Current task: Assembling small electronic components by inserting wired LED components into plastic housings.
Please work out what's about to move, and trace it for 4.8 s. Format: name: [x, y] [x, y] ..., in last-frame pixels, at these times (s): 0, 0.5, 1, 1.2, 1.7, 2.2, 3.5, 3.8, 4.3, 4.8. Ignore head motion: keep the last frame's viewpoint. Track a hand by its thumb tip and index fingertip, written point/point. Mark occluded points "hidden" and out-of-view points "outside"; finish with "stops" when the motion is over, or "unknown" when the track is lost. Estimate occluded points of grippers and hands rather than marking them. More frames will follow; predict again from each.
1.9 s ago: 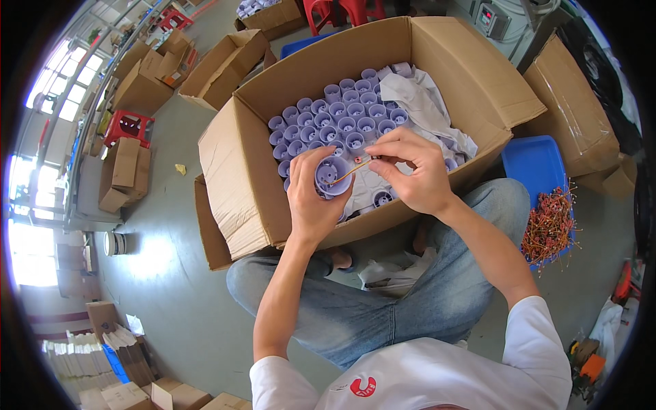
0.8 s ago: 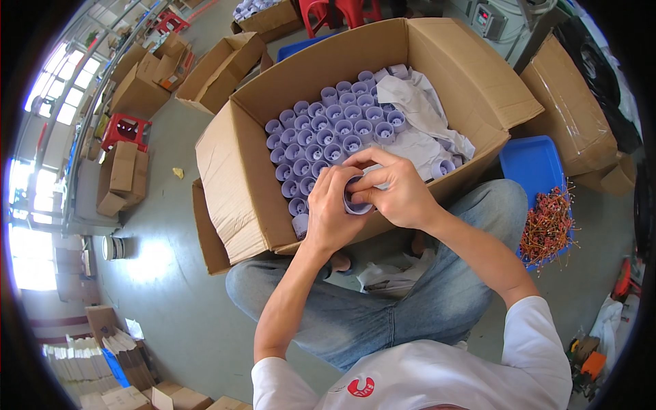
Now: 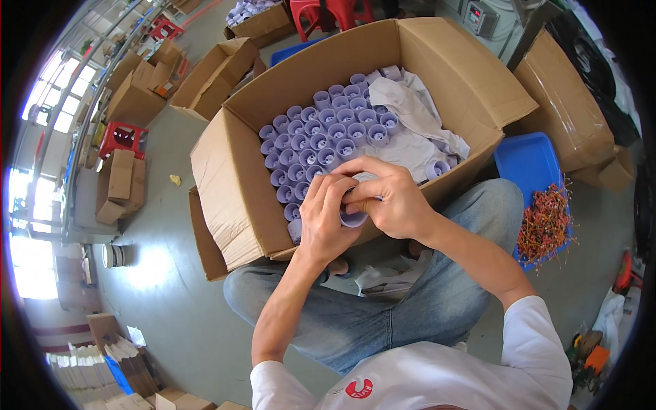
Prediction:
lavender plastic housing: hidden hidden hidden hidden hidden hidden [328, 220] [328, 220] [304, 202] [261, 169]
wired LED component: hidden hidden hidden hidden hidden hidden hidden [345, 146] [347, 157] [361, 136]
left hand: [360, 204]/[357, 184] [364, 205]/[355, 181] [359, 203]/[354, 180] [364, 209]/[358, 181] [361, 207]/[358, 185] [359, 206]/[359, 184] [191, 227]/[180, 226] [318, 200]/[319, 179] [324, 227]/[332, 212] [264, 190]/[259, 152]
right hand: [357, 204]/[344, 196] [354, 204]/[341, 195] [353, 193]/[343, 162] [347, 207]/[334, 171] [351, 212]/[326, 177] [348, 212]/[322, 172] [362, 171]/[359, 169] [338, 156]/[337, 151] [353, 165]/[353, 160] [372, 140]/[361, 129]

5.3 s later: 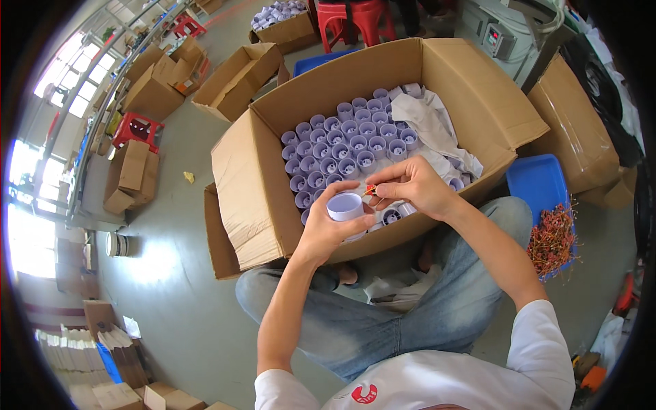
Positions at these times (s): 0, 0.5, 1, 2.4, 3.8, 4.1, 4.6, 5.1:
lavender plastic housing: [345, 211] [344, 201] [349, 212] [373, 220] [362, 229] stops
wired LED component: [370, 190] [392, 155] [389, 176] hidden hidden hidden hidden hidden
left hand: [369, 216]/[355, 186] [369, 210]/[348, 182] [368, 217]/[352, 192] [383, 227]/[373, 200] [378, 230]/[367, 210] [374, 231]/[363, 210] [380, 232]/[365, 209] [375, 228]/[361, 207]
right hand: [381, 188]/[369, 181] [404, 160]/[398, 148] [399, 183]/[393, 170] [376, 225]/[370, 216] [374, 235]/[364, 228] [370, 232]/[358, 226] stops

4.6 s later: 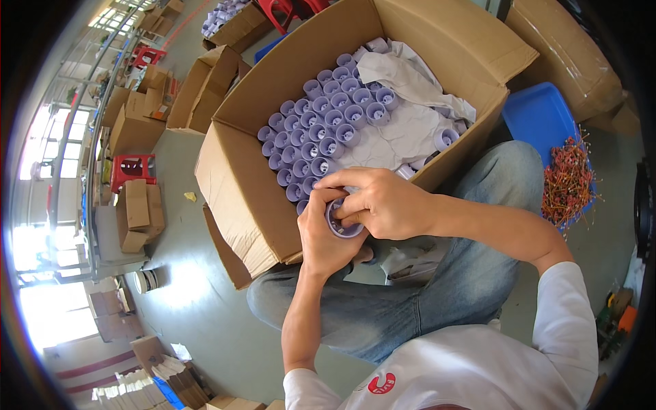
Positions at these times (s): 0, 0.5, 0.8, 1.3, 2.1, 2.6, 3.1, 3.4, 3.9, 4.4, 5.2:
lavender plastic housing: [344, 218] [342, 222] [346, 221] [346, 222] [347, 231] [345, 217] [344, 219] [351, 219] [357, 223] [315, 228] hidden
wired LED component: hidden hidden [339, 222] [342, 221] hidden hidden [343, 217] [336, 219] [323, 223] [310, 227] hidden
left hand: [369, 215]/[343, 196] [361, 212]/[337, 196] [363, 213]/[343, 195] [372, 219]/[343, 197] [359, 214]/[343, 203] [365, 208]/[342, 193] [369, 211]/[339, 193] [373, 215]/[350, 195] [374, 213]/[356, 199] [333, 221]/[301, 206] [252, 267]/[235, 267]
right hand: [355, 217]/[340, 214] [350, 216]/[337, 216] [354, 216]/[341, 214] [359, 220]/[341, 216] [354, 226]/[341, 222] [355, 213]/[342, 210] [352, 201]/[331, 175] [347, 221]/[322, 184] [356, 225]/[322, 191] [368, 181]/[345, 126] [374, 164]/[384, 160]

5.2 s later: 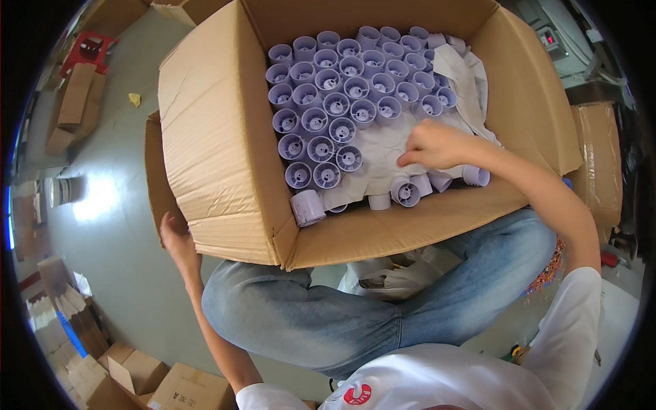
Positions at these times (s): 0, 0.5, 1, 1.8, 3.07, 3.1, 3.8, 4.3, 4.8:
lavender plastic housing: [348, 159] [348, 159] [365, 156] [436, 145] [420, 196] [419, 194] [417, 185] [437, 205] [437, 209]
wired LED component: hidden hidden hidden [579, 220] [495, 142] [505, 141] [494, 215] [470, 214] [447, 214]
left hand: [191, 217]/[167, 211] [335, 149]/[348, 119] [323, 153]/[329, 138] [427, 122]/[429, 100] [439, 207]/[445, 162] [439, 204]/[442, 162] [437, 185]/[436, 151] [437, 202]/[460, 178] [444, 211]/[463, 185]
right hand: [412, 159]/[420, 160] [577, 216]/[577, 207] [538, 232]/[537, 225] [586, 219]/[585, 208] [499, 152]/[503, 136] [511, 152]/[516, 137] [493, 216]/[512, 209] [452, 219]/[466, 207] [447, 228]/[454, 207]

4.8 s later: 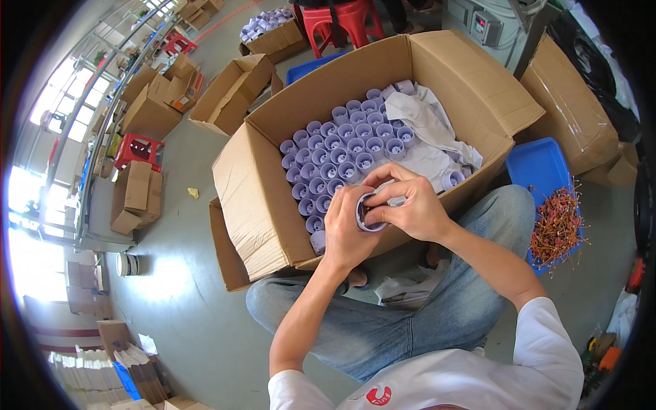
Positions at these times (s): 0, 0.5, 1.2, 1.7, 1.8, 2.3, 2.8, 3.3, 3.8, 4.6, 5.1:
lavender plastic housing: [371, 212] [369, 213] [371, 217] [366, 216] [334, 213] hidden hidden hidden hidden hidden hidden
lavender plastic housing: [334, 221] [334, 221] [334, 221] [334, 221] [334, 221] [334, 221] [334, 221] [334, 221] [336, 221] [325, 167] [330, 199]
wired LED component: [366, 210] [363, 212] [363, 213] [363, 214] [330, 211] hidden hidden hidden hidden hidden hidden
wired LED component: hidden hidden hidden hidden hidden hidden [563, 143] [437, 115] [397, 150] [407, 139] [390, 169]
left hand: [384, 213]/[372, 190] [382, 217]/[371, 190] [374, 218]/[368, 196] [387, 214]/[370, 194] [350, 208]/[333, 193] [237, 255]/[226, 254] [136, 380]/[137, 392] outside [333, 231]/[335, 212] [335, 184]/[318, 150] [355, 204]/[332, 162]
right hand: [373, 219]/[367, 204] [372, 221]/[366, 208] [371, 220]/[361, 212] [390, 205]/[377, 194] [432, 172]/[421, 158] [529, 190]/[530, 181] [567, 139]/[568, 127] [440, 120]/[427, 97] [402, 145]/[397, 137] [416, 144]/[407, 128] [397, 162]/[390, 155]

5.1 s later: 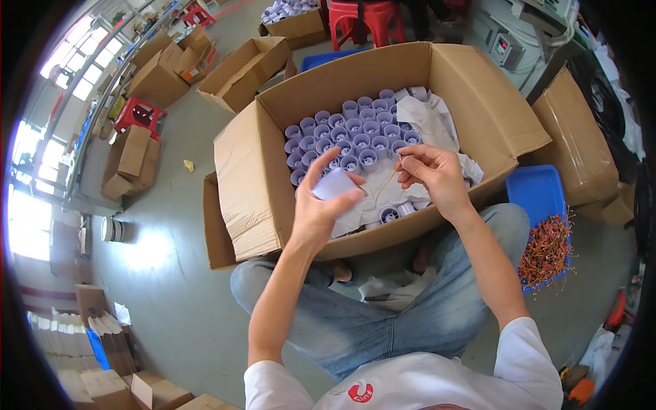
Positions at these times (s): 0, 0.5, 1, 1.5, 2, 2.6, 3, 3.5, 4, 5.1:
lavender plastic housing: [334, 188] [358, 194] [352, 188] [353, 190] [377, 203] [378, 208] [378, 213] [376, 218] [375, 214] [370, 212]
wired LED component: [397, 167] [406, 155] [409, 182] [391, 189] hidden hidden hidden hidden hidden [367, 210]
left hand: [359, 195]/[340, 151] [379, 201]/[354, 165] [370, 193]/[357, 162] [370, 197]/[360, 165] [385, 209]/[381, 183] [387, 213]/[384, 190] [385, 215]/[385, 195] [378, 218]/[383, 199] [380, 213]/[380, 197] [382, 216]/[382, 193]
right hand: [405, 161]/[398, 154] [413, 160]/[409, 152] [416, 186]/[413, 170] [399, 193]/[397, 180] [377, 207]/[377, 195] [383, 211]/[375, 202] [382, 213]/[373, 204] [380, 218]/[371, 209] [376, 215]/[371, 207] [377, 203]/[377, 164]

